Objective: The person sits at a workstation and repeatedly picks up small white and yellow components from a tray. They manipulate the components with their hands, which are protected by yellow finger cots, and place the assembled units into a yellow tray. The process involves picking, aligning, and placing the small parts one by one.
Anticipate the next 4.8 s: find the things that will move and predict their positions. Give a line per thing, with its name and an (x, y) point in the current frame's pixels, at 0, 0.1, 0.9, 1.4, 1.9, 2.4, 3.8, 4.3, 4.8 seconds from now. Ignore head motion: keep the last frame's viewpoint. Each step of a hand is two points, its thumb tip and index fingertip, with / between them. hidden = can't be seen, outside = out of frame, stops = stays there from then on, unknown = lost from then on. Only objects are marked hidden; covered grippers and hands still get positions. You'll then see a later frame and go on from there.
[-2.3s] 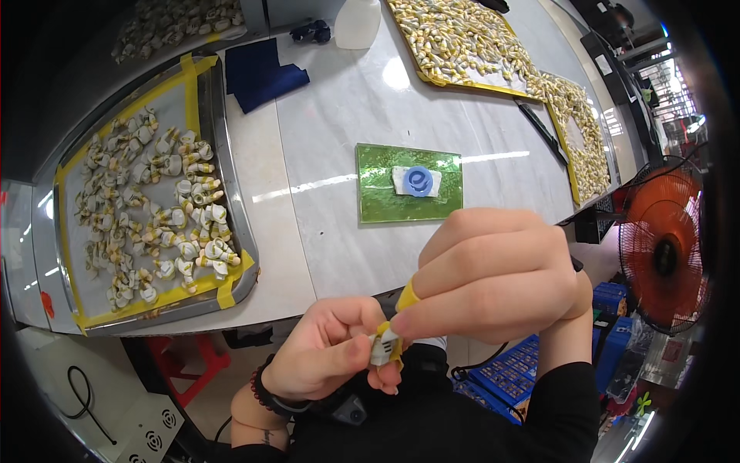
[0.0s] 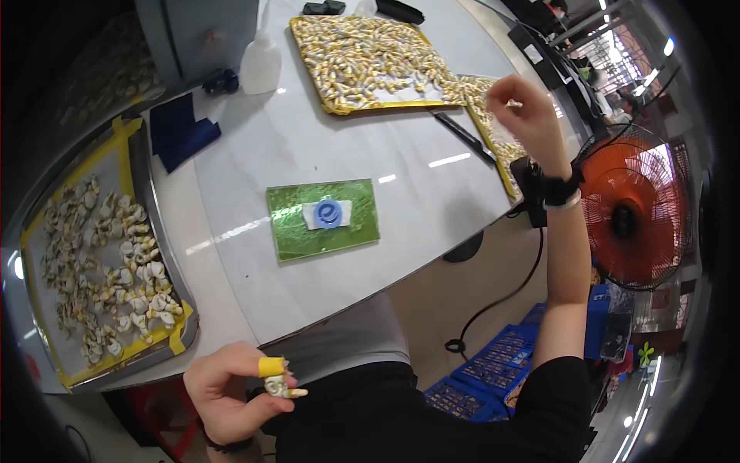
white and yellow figurine torso: (276, 385) (279, 388) (289, 404) (314, 398) (333, 401) (334, 403) hidden hidden hidden
small white and yellow figurine arm: (297, 394) (300, 396) (312, 413) (340, 403) (356, 403) (358, 406) hidden hidden hidden
left hand: (297, 401)/(271, 367) (301, 403)/(276, 369) (311, 419)/(288, 383) (342, 414)/(302, 379) (355, 410)/(319, 393) (356, 402)/(324, 382) (67, 200)/(60, 167) (61, 107)/(64, 111) (263, 401)/(279, 382)
right hand: (493, 108)/(490, 102) (445, 152)/(437, 146) (362, 219)/(346, 215) (345, 370)/(332, 368) (348, 388)/(352, 382) (357, 387)/(351, 377) (396, 349)/(389, 337) (471, 224)/(477, 209) (397, 77)/(389, 73)

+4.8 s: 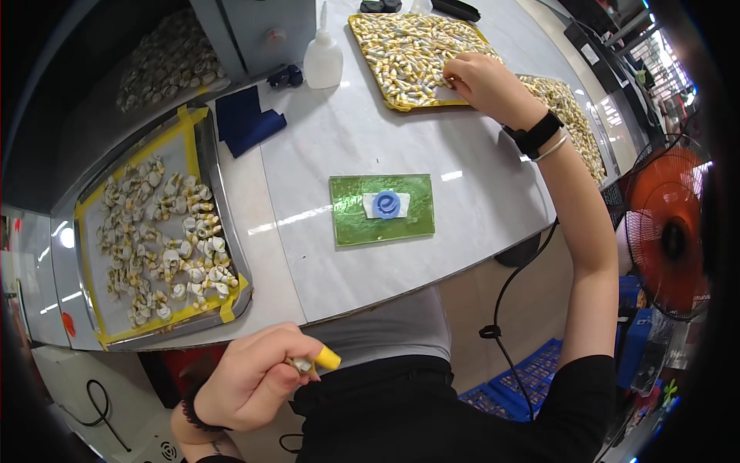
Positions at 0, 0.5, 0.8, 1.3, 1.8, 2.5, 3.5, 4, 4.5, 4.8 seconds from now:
white and yellow figurine torso: (302, 366) (323, 348) (322, 332) (360, 347) (370, 364) (372, 355) (339, 366) (343, 379) (334, 366) (346, 378)
small white and yellow figurine arm: hidden hidden hidden (359, 333) (371, 345) (386, 360) (354, 379) (360, 392) (355, 374) (368, 387)
left hand: (305, 373)/(323, 359) (317, 360)/(328, 329) (313, 346)/(335, 299) (326, 331)/(380, 334) (348, 347)/(384, 350) (388, 371)/(377, 339) (352, 390)/(352, 346) (352, 403)/(349, 358) (360, 379)/(324, 349) (369, 385)/(345, 360)
right hand: (459, 77)/(450, 73) (427, 211)/(415, 204) (421, 214)/(408, 207) (384, 323)/(373, 317) (390, 339)/(373, 330) (414, 357)/(403, 348) (567, 108)/(565, 105) (436, 217)/(416, 203) (410, 265)/(400, 257) (379, 359)/(373, 354)

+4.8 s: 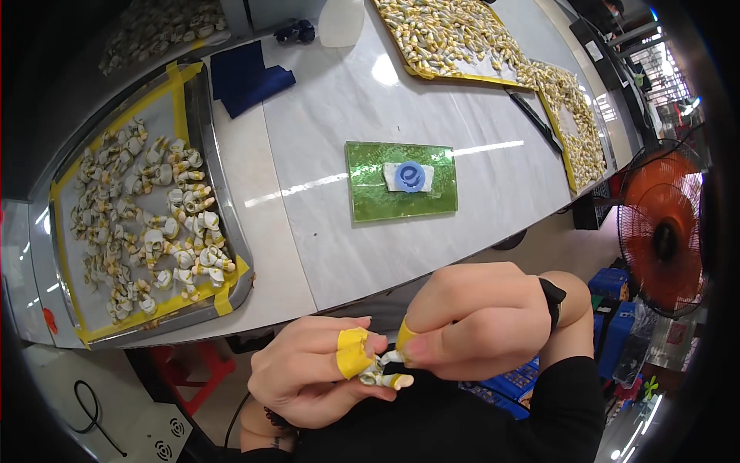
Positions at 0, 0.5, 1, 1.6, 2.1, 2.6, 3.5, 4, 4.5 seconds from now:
white and yellow figurine torso: (372, 373) (387, 373) (374, 353) (392, 367) (399, 369) (283, 348) hidden hidden hidden
white and yellow figurine torso: hidden hidden hidden hidden hidden hidden hidden (386, 392) (363, 372)
small white and yellow figurine arm: (398, 381) (412, 377) (375, 378) (396, 374) (402, 382) hidden hidden hidden hidden
small white and yellow figurine arm: (393, 357) (400, 357) (394, 368) (407, 386) (414, 388) hidden hidden hidden hidden
left hand: (396, 378)/(372, 353) (406, 376)/(381, 356) (398, 361)/(373, 329) (405, 378)/(394, 350) (411, 376)/(396, 352) (260, 343)/(252, 316) (148, 64)/(170, 43) (389, 414)/(408, 388) (357, 413)/(392, 345)
right hand: (414, 350)/(414, 346) (412, 353)/(418, 351) (415, 359)/(412, 350) (415, 372)/(413, 360) (425, 368)/(421, 364) (432, 349)/(420, 322) (537, 115)/(535, 91) (492, 44)/(494, 44) (480, 125)/(452, 104)

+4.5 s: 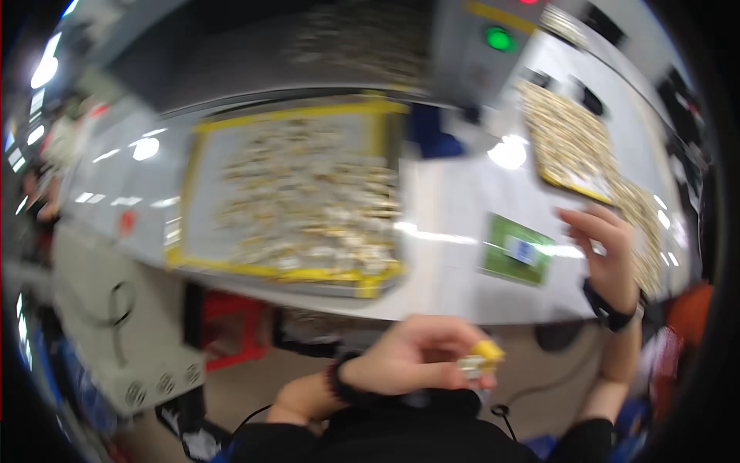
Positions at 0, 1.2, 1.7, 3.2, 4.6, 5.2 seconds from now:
white and yellow figurine torso: (471, 366) (484, 356) (490, 359) (452, 360) (457, 364) (478, 379)
small white and yellow figurine arm: hidden (498, 339) hidden (458, 373) (472, 374) (495, 388)
left hand: (460, 392)/(491, 356) (474, 334)/(485, 359) (481, 340)/(497, 354) (453, 381)/(454, 341) (467, 381)/(459, 346) (484, 393)/(486, 363)
right hand: (578, 230)/(567, 211) (516, 333)/(515, 331) (507, 344)/(515, 328) (644, 239)/(645, 235) (538, 275)/(539, 265) (510, 365)/(518, 358)

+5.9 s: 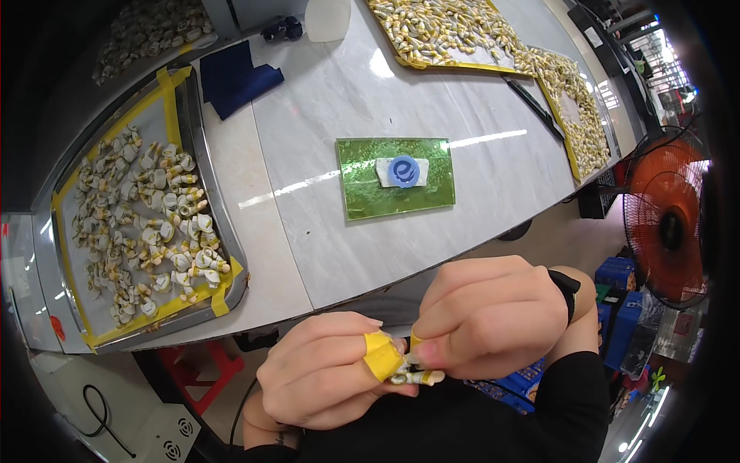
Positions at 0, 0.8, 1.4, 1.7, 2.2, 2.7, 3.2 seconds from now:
white and yellow figurine torso: (401, 374) (389, 352) (392, 359) (385, 359) (389, 368) (366, 366) hidden
small white and yellow figurine arm: (429, 377) (386, 361) (398, 367) (380, 364) (389, 376) hidden hidden
small white and yellow figurine arm: (413, 358) (402, 369) (404, 378) (392, 378) (402, 387) hidden hidden
left hand: (414, 376)/(389, 360) (407, 365)/(386, 327) (405, 372)/(387, 338) (396, 374)/(381, 339) (400, 373)/(387, 351) (349, 365)/(335, 346) (139, 76)/(137, 48)
right hand: (422, 353)/(433, 348) (422, 362)/(420, 344) (406, 363)/(408, 347) (410, 367)/(412, 352) (412, 364)/(408, 365) (420, 362)/(415, 344) (473, 324)/(482, 310)

